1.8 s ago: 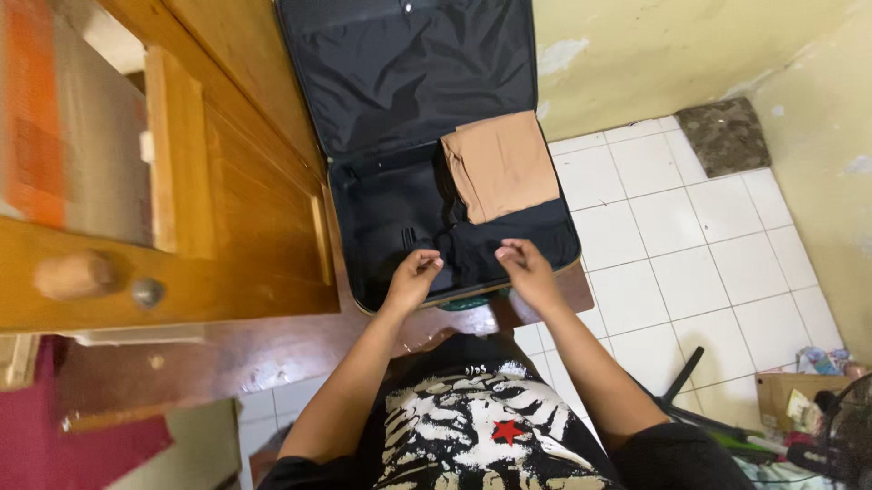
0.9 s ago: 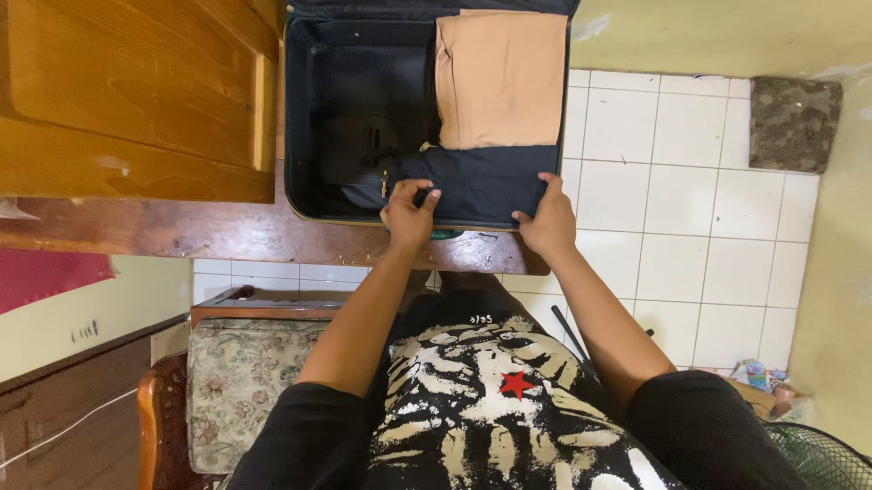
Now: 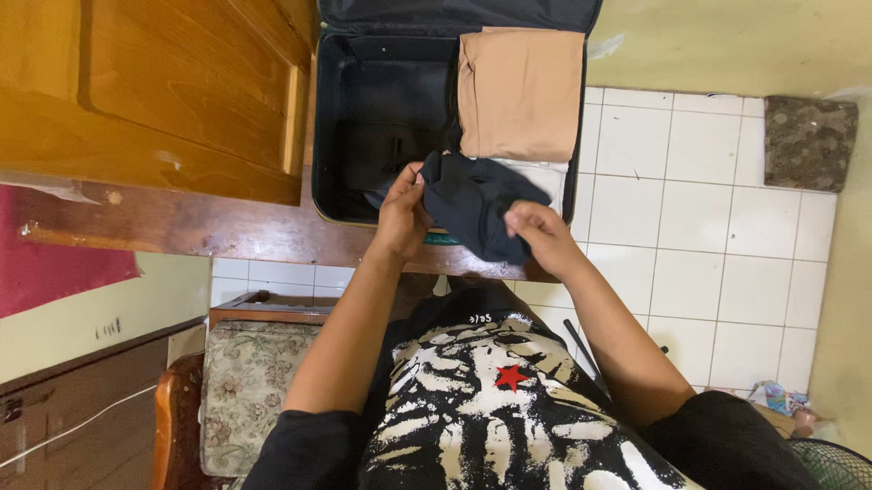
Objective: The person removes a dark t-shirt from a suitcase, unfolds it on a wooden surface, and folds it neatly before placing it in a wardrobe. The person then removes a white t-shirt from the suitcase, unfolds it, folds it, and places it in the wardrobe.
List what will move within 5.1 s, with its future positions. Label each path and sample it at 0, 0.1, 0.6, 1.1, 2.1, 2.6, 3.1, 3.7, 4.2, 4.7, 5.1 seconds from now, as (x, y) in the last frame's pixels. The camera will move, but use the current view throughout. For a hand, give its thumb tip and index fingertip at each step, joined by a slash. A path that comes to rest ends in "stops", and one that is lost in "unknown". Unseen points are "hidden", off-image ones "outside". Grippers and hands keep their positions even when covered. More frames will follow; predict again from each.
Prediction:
dark navy printed t-shirt: (474, 201) (455, 212) (306, 243) (293, 206) (156, 309) outside outside outside outside outside outside
left hand: (421, 181)/(433, 171) (422, 170)/(436, 164) (306, 175)/(323, 182) (287, 187)/(281, 149) (133, 232)/(131, 231) outside outside outside outside outside outside
right hand: (504, 217)/(513, 233) (477, 236)/(499, 251) (378, 259)/(386, 226) (392, 196)/(402, 167) (266, 271)/(272, 239) (122, 289)/(126, 262) outside outside outside outside outside

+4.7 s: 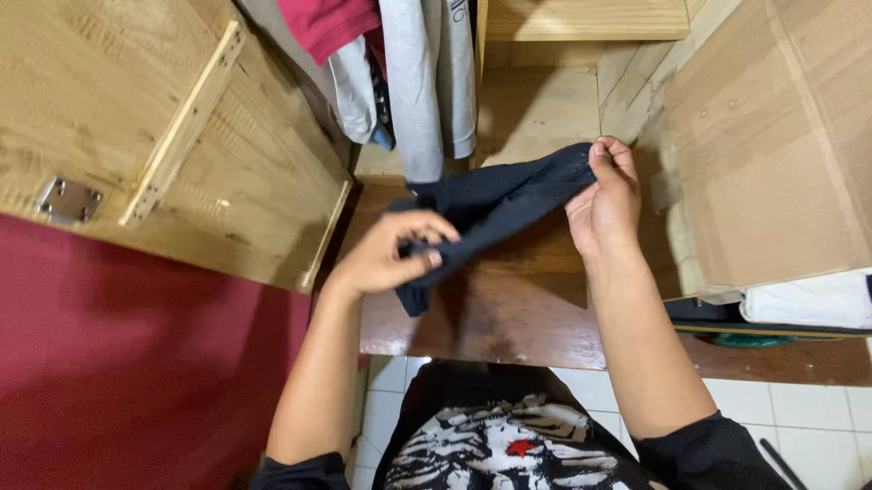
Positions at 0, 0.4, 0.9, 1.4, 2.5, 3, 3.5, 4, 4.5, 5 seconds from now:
dark navy printed t-shirt: (488, 211) (475, 208) (468, 238) (475, 264) (446, 268) (456, 278) (457, 271) (498, 318) (469, 299) (462, 300)
left hand: (431, 252)/(442, 242) (447, 193)/(455, 183) (497, 192)/(499, 170) (468, 209)/(466, 205) (351, 230)/(345, 220) (365, 239)/(376, 228) (388, 255)/(396, 245) (382, 288)/(406, 258) (402, 246)/(391, 225) (379, 220)/(357, 212)
right hand: (596, 139)/(600, 135) (559, 136)/(556, 129) (500, 169)/(494, 168) (509, 259)/(529, 207) (585, 238)/(579, 236) (610, 234)/(595, 224) (566, 255)/(561, 229) (650, 293)/(641, 272) (570, 225)/(581, 219) (545, 249)/(572, 228)

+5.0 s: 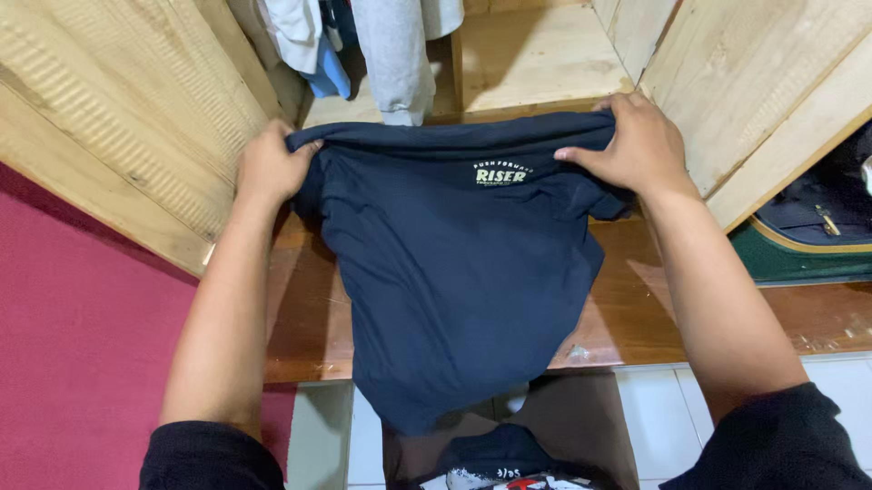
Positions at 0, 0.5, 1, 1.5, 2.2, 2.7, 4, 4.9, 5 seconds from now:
dark navy printed t-shirt: (456, 259) (454, 271) (481, 263) (497, 273) (496, 275) stops
left hand: (327, 144)/(296, 139) (319, 177)/(305, 186) (420, 178)/(402, 83) (474, 177)/(464, 170) (492, 219)/(507, 203) (508, 201)/(501, 194) (491, 193)/(486, 189) (483, 182)/(487, 175) (486, 188)/(489, 183)
right hand: (570, 157)/(605, 117) (609, 125)/(616, 139) (552, 149)/(542, 93) (542, 186)/(542, 164) (553, 203)/(547, 142) (550, 175)/(547, 162) (537, 189)/(538, 162) (553, 162)/(545, 159) (551, 162)/(543, 161)

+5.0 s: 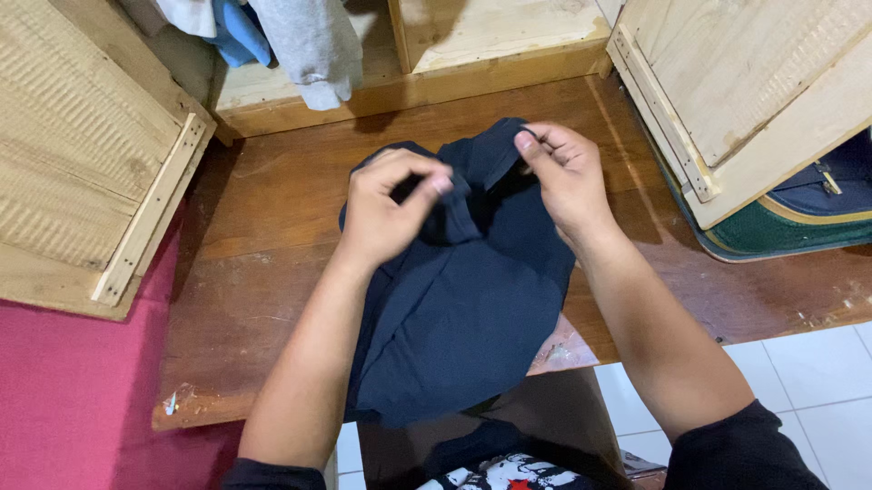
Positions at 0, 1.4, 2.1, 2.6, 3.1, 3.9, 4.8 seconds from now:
dark navy printed t-shirt: (456, 279) (457, 288) (457, 285) (458, 284) (459, 285) (460, 285) (469, 264)
left hand: (443, 181)/(446, 174) (462, 189)/(450, 167) (453, 182)/(445, 174) (451, 179)/(448, 167) (460, 193)/(458, 181) (464, 189)/(448, 184) (436, 204)/(421, 190)
right hand: (519, 139)/(510, 138) (465, 205)/(469, 175) (472, 201)/(467, 175) (482, 177)/(473, 175) (486, 171)/(474, 167) (480, 190)/(475, 176) (634, 94)/(625, 74)

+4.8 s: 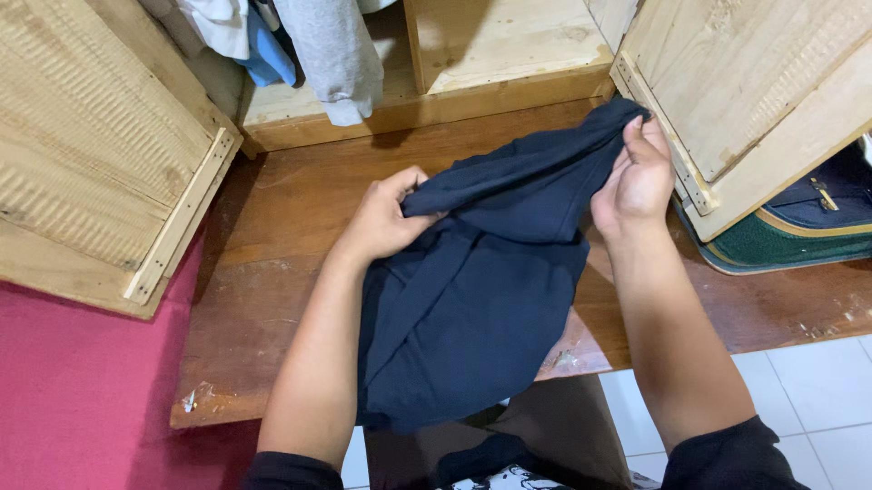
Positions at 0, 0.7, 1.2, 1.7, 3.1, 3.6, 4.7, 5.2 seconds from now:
dark navy printed t-shirt: (477, 272) (469, 264) (468, 235) (384, 180) (397, 193) (404, 194) (417, 186) (413, 195)
left hand: (446, 214)/(433, 201) (396, 197)/(364, 193) (341, 293)/(344, 266) (147, 87)/(125, 62) (117, 63)/(144, 71) (258, 169)/(211, 151) (145, 41)/(262, 49) (142, 22)/(172, 12)
right hand: (633, 116)/(624, 98) (622, 101)/(616, 94) outside outside outside outside (651, 37)/(689, 33) (621, 124)/(631, 96)

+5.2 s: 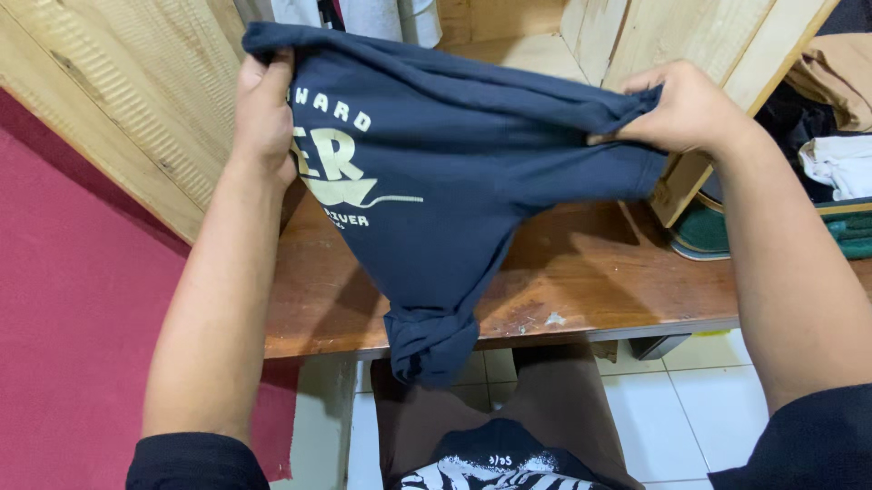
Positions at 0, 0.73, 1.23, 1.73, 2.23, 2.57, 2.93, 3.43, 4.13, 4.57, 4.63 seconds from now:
dark navy printed t-shirt: (447, 177) (505, 176) (511, 223) (468, 215) (465, 239) (466, 241) (471, 247) (482, 249) (492, 233) stops
left hand: (285, 45)/(302, 41) (261, 21)/outside (274, 29)/(293, 1) (344, 91)/(353, 92) (356, 143)/(348, 144) (379, 141)/(368, 142) (442, 161)/(439, 157) (467, 142)/(466, 132) (550, 109)/(551, 108) (530, 104)/(528, 107) (525, 102)/(524, 104)
right hand: (611, 131)/(617, 110) (736, 31)/(710, 15) (760, 49)/(744, 37) (595, 81)/(607, 91) (567, 116)/(589, 120) (572, 120)/(577, 141) (572, 141)/(573, 138) (580, 117)/(578, 119) (552, 125)/(556, 112) (552, 134)/(549, 134) (549, 141)/(547, 142)

